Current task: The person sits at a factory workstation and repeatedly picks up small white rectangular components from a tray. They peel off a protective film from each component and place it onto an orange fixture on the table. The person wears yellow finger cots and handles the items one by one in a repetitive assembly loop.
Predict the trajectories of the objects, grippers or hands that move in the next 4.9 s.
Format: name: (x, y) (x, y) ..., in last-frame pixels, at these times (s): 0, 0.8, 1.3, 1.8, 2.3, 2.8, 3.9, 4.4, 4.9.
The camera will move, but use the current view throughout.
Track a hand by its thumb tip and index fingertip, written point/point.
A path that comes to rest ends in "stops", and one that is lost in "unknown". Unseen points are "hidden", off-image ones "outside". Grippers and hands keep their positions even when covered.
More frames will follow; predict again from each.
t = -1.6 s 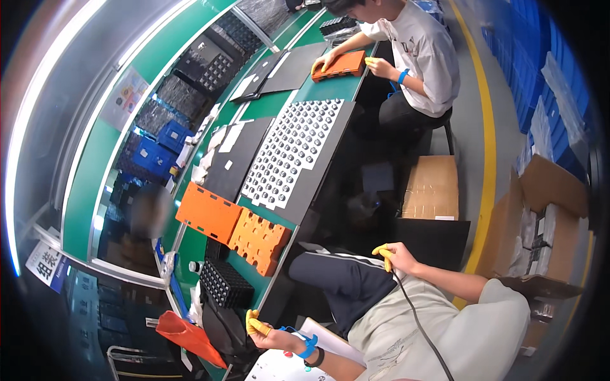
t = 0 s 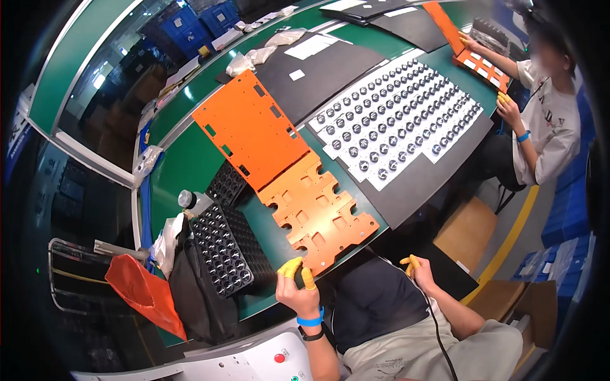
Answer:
left hand: (307, 263)/(299, 261) (325, 268)/(299, 260) (310, 263)/(292, 256) (303, 260)/(295, 262) (320, 264)/(298, 264) (319, 266)/(298, 267) (323, 271)/(298, 269) (325, 271)/(300, 270) (329, 272)/(301, 271)
right hand: (411, 257)/(402, 264) (410, 272)/(401, 265) (419, 245)/(409, 247) (361, 285)/(350, 287) (362, 281)/(353, 283) (361, 280)/(352, 281) (370, 269)/(354, 279) (371, 268)/(353, 277) (358, 295)/(357, 289)

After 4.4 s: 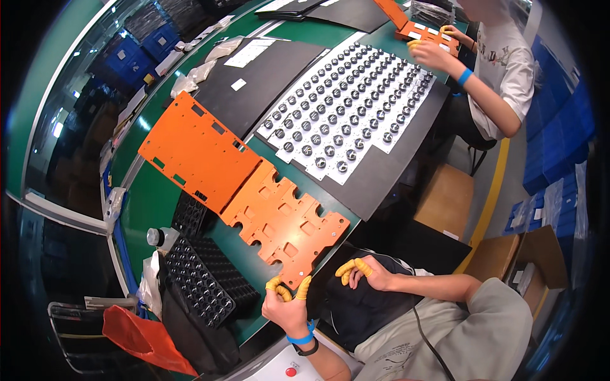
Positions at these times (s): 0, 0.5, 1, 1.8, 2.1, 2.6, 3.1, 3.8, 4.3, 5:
stack of small white plates: (242, 57) (242, 57) (242, 57) (242, 57) (242, 57) (242, 57) (242, 57) (242, 57) (242, 60) (252, 81)
left hand: (308, 277)/(283, 282) (312, 278)/(285, 282) (305, 278)/(281, 281) (303, 278)/(281, 282) (302, 277)/(281, 283) (304, 277)/(280, 280) (314, 285)/(285, 283) (273, 272)/(264, 261) (261, 265)/(254, 253) (299, 295)/(299, 280)
right hand: (355, 263)/(339, 275) (349, 292)/(347, 287) (335, 296)/(336, 290) (335, 292)/(338, 287) (337, 291)/(339, 286) (355, 313)/(359, 304) (234, 96)/(237, 79) (218, 73)/(225, 67) (228, 78)/(236, 63) (253, 90)/(255, 74)

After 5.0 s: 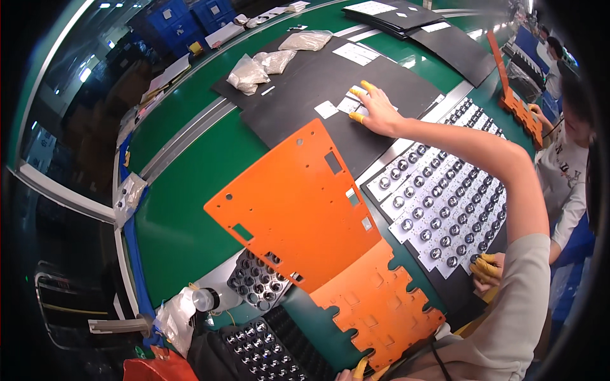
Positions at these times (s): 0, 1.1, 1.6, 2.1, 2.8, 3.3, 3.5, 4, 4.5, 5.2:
stack of small white plates: (355, 103) (371, 117) (374, 116) (374, 119) (376, 121) (380, 126) (382, 128) (377, 127) (377, 121) (378, 111)
left hand: (371, 369)/(370, 352) (377, 378)/(378, 364) (379, 369)/(365, 361) (384, 365)/(362, 359) (376, 374)/(368, 362) (381, 366)/(362, 361) stops
right hand: (352, 114)/(354, 92) (353, 105)/(357, 98) (353, 106)/(354, 94) (355, 106)/(352, 97) (369, 107)/(370, 105) (369, 117)/(368, 112) (364, 113)/(363, 106) (366, 119)/(365, 108) (362, 117)/(362, 110) (383, 124)/(382, 122)

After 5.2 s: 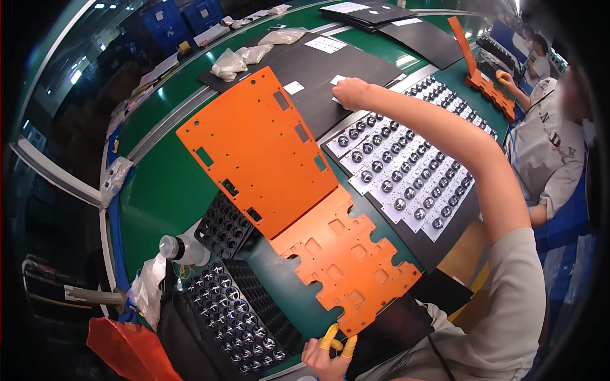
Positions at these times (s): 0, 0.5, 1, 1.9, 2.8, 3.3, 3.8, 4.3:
stack of small white plates: (338, 88) (336, 82) (335, 81) (343, 81) (394, 320) (382, 317) (370, 314) (340, 310)
left hand: (353, 337)/(336, 328) (351, 333)/(335, 328) (352, 334)/(337, 327) (351, 331)/(331, 324) (360, 321)/(384, 286) (358, 323)/(379, 287) (349, 316)/(378, 289) (315, 300)/(340, 281)
right hand: (346, 101)/(345, 99) (339, 100)/(339, 100) (338, 97)/(338, 94) (354, 79)/(347, 72) (413, 331)/(409, 326) (399, 330)/(396, 327) (387, 325)/(389, 321) (361, 124)/(367, 119)

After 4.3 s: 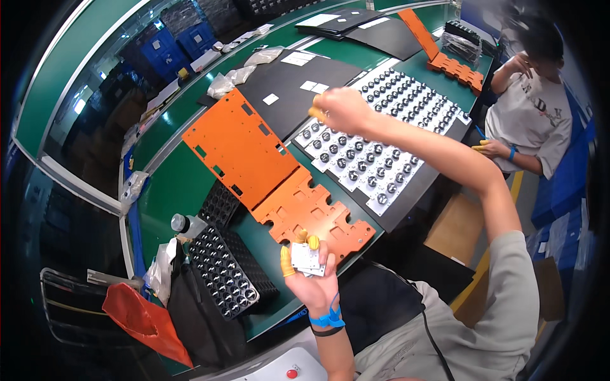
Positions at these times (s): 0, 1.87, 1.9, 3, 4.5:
stack of small white plates: (306, 258) (310, 259) (310, 259) (321, 265) (302, 308)
left hand: (285, 248)/(304, 232) (294, 258)/(301, 241) (294, 257)/(302, 240) (300, 262)/(315, 237) (282, 306)/(286, 292)
right hand: (319, 115)/(324, 111) (312, 88)/(308, 80) (315, 86)/(310, 78) (345, 276)/(326, 277) (213, 283)/(217, 233)

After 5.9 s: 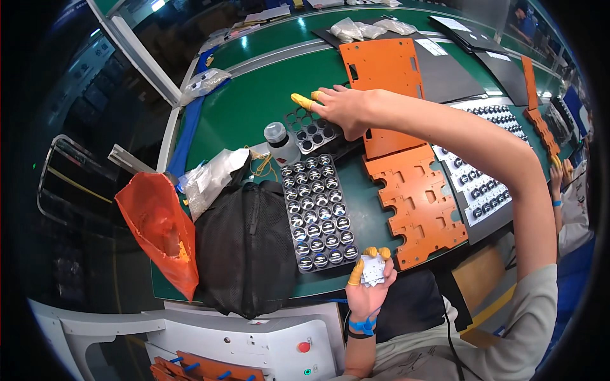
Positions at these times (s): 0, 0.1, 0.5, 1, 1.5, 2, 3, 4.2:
stack of small white plates: (373, 270) (371, 270) (370, 269) (375, 273) (368, 274) (405, 279) (426, 296) (416, 247)
single white plate: hidden hidden hidden hidden hidden (409, 274) (434, 283) (422, 158)
black tray with empty round pockets: (312, 128) (312, 131) (316, 139) (334, 137) stops
left hand: (358, 262)/(373, 253) (357, 261)/(372, 253) (361, 268)/(373, 252) (365, 265)/(378, 249) (355, 259)/(368, 249) (383, 278)/(394, 252) (445, 295)/(426, 266) (430, 238)/(423, 223)
right hand: (352, 130)/(305, 101) (350, 133)/(307, 107) (354, 147)/(321, 124) (360, 250)/(374, 232) (349, 255)/(360, 239) (433, 273)/(432, 256) (443, 296)/(446, 279) (426, 160)/(437, 167)

